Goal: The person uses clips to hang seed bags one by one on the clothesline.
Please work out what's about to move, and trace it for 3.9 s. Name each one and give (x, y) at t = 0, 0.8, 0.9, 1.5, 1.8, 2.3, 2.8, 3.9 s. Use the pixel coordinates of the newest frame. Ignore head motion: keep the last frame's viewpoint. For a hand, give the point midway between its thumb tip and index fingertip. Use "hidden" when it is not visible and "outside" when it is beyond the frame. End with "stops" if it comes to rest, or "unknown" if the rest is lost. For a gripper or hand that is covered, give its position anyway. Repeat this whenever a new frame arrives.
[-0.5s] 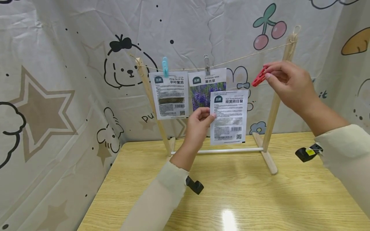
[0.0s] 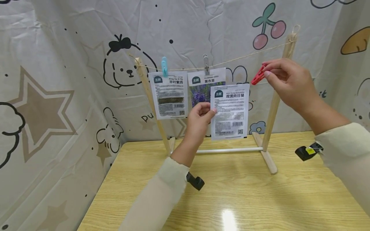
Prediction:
white sunflower seed packet: (230, 112) (233, 107) (233, 107) (235, 103) (237, 100) (239, 97) (241, 95) (242, 92)
red clothespin: (259, 75) (261, 71) (261, 71) (262, 63) (262, 60) (261, 52) (261, 46) (258, 42)
left hand: (214, 107) (217, 103) (217, 103) (219, 100) (220, 98) (223, 95) (224, 93) (226, 90)
right hand: (262, 73) (264, 69) (264, 67) (264, 61) (265, 57) (266, 50) (266, 42) (263, 36)

